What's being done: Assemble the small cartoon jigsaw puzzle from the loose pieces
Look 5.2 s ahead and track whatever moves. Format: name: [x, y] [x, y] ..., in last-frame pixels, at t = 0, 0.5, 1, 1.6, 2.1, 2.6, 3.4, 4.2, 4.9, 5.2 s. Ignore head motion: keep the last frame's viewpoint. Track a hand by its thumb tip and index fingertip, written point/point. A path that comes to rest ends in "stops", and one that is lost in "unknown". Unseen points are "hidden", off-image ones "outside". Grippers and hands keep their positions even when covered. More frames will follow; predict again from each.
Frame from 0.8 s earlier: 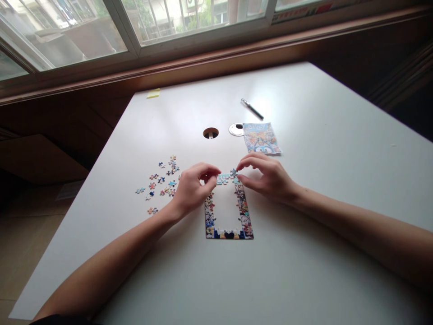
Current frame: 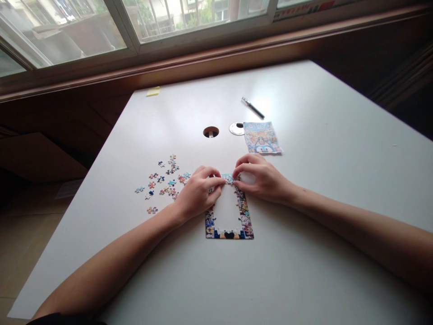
left hand: [220, 186]/[228, 184] [220, 186]/[228, 184] [221, 185]/[228, 184] [221, 185]/[228, 183] [221, 185]/[228, 184] [221, 186]/[228, 184] [227, 192]/[232, 189] [227, 195]/[232, 190] [220, 188]/[229, 184] [222, 189]/[229, 186]

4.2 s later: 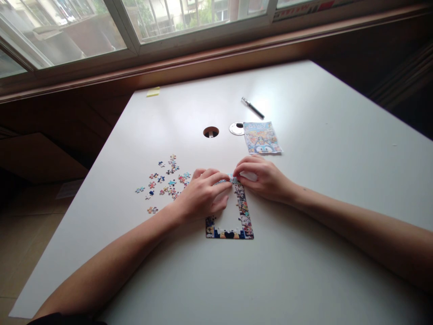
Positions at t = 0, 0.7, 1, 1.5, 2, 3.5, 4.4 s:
left hand: [227, 195]/[232, 190] [220, 188]/[229, 184] [222, 189]/[229, 186] [222, 193]/[230, 188] [224, 192]/[231, 187] [207, 184]/[210, 185] [209, 193]/[211, 187]

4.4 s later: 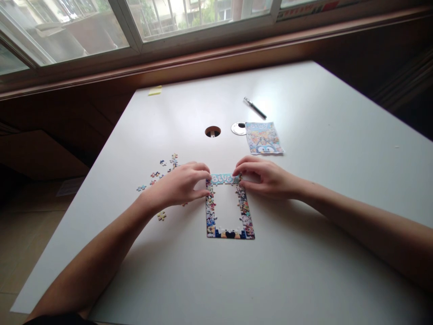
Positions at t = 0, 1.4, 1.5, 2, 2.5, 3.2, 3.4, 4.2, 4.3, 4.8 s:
left hand: [210, 192]/[213, 186] [213, 216]/[209, 192] [214, 214]/[215, 188] [222, 211]/[224, 186] [224, 207]/[224, 188] [224, 203]/[223, 189] [222, 201]/[223, 188] [212, 181]/[210, 177] [200, 174]/[188, 180] [150, 179]/[142, 186]
right hand: [242, 183]/[234, 178] [241, 192]/[234, 184] [240, 191]/[233, 182] [240, 188]/[231, 183] [240, 188]/[229, 183] [242, 182]/[233, 184] [241, 182]/[231, 182] [245, 174]/[243, 172] [245, 173]/[245, 171] [244, 177]/[243, 173]

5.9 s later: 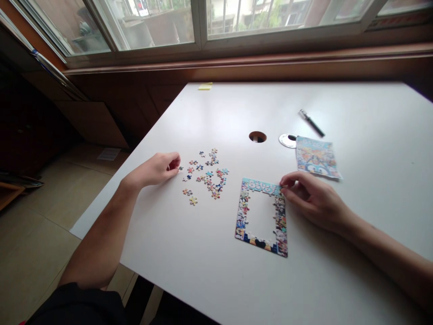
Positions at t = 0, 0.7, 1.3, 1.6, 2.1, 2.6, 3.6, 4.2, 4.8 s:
blue-green patterned puzzle piece: [180, 169] [232, 192] [240, 203] [260, 224] [264, 211] [269, 198] [256, 235] [256, 232] [257, 193]
left hand: [178, 170]/[178, 170] [230, 201]/[232, 187] [237, 209]/[247, 200] [248, 232]/[263, 227] [246, 224]/[260, 213] [241, 216]/[250, 215] [253, 238]/[257, 234] [253, 234]/[256, 225] [238, 198]/[247, 192]
right hand: [284, 192]/[284, 186] [286, 191]/[283, 187] [283, 195]/[281, 190] [266, 232]/[261, 226] [275, 212]/[273, 220] [277, 199]/[276, 208] [264, 237]/[265, 234] [267, 235]/[264, 240] [263, 193]/[264, 195]

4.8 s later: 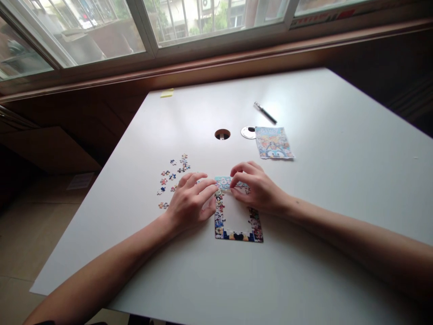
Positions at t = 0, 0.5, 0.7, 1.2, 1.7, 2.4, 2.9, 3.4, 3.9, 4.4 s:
left hand: [212, 199]/[219, 191] [213, 200]/[220, 194] [213, 200]/[220, 194] [214, 201]/[223, 192] [214, 201]/[223, 192] [214, 200]/[223, 192] [215, 201]/[224, 191] [214, 201]/[219, 195] [215, 200]/[220, 195] [223, 213]/[220, 194]
right hand: [233, 189]/[233, 190] [233, 189]/[234, 190] [234, 189]/[233, 190] [233, 189]/[232, 190] [233, 189]/[232, 190] [240, 184]/[230, 193] [241, 189]/[229, 193] [244, 191]/[229, 195] stops

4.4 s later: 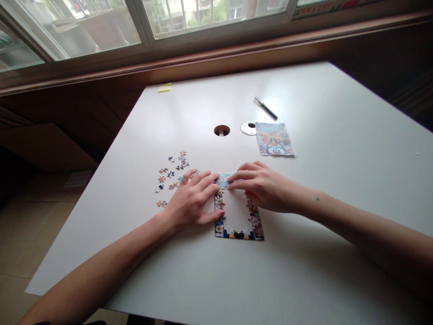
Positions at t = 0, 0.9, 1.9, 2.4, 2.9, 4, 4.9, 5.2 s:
turquoise puzzle piece: [197, 171] [197, 171] [197, 171] [197, 171] [197, 171] [197, 171] [197, 173] [220, 190]
left hand: [223, 211]/[220, 191] [222, 205]/[225, 187] [225, 207]/[228, 184] [224, 206]/[225, 184] [224, 206]/[226, 184] [183, 172]/[187, 170] [194, 172]/[197, 174] [217, 191]/[220, 188]
right hand: [245, 188]/[229, 192] [245, 188]/[229, 192] [244, 189]/[229, 191] [246, 189]/[229, 191] [247, 189]/[228, 191] [258, 166]/[251, 167] [256, 168]/[251, 168] [243, 178]/[238, 177]

